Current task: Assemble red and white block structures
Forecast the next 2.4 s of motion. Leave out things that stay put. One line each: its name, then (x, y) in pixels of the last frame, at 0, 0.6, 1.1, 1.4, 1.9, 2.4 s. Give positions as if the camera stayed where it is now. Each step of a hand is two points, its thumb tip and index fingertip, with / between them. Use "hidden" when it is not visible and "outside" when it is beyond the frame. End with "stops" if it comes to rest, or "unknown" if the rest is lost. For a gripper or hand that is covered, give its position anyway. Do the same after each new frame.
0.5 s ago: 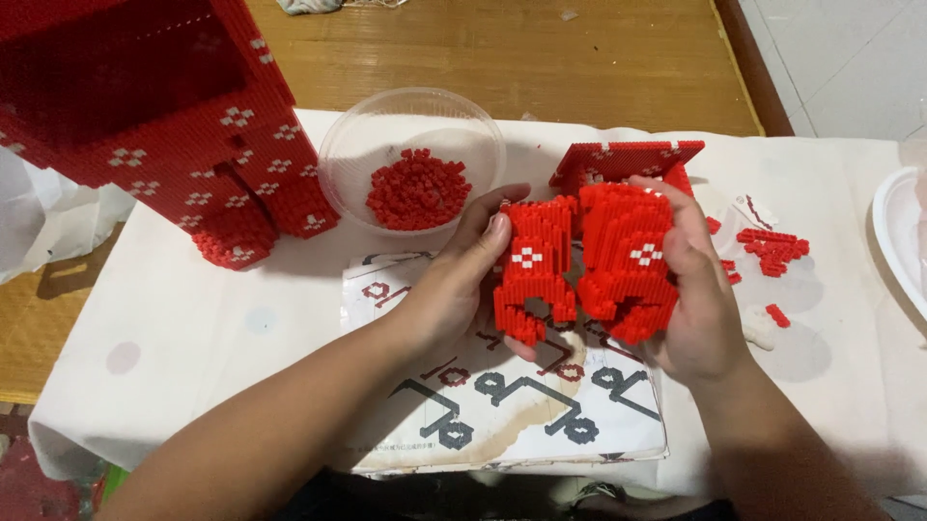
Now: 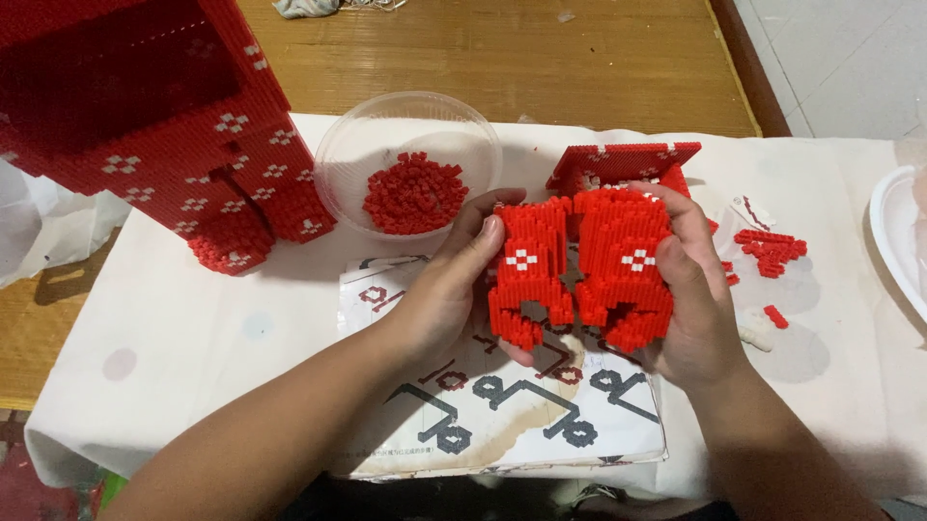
larger hollow red and white block piece: (624, 266) (634, 268) (630, 277) (632, 286) stops
left hand: (500, 221)/(527, 201) (507, 248)/(531, 185) (516, 281)/(546, 223) (524, 297)/(549, 230) (537, 314)/(543, 244) (538, 303)/(533, 247)
right hand: (660, 240)/(636, 191) (664, 272)/(652, 185) (651, 308)/(631, 221) (650, 327)/(622, 234) (634, 341)/(606, 247) (636, 342)/(622, 246)

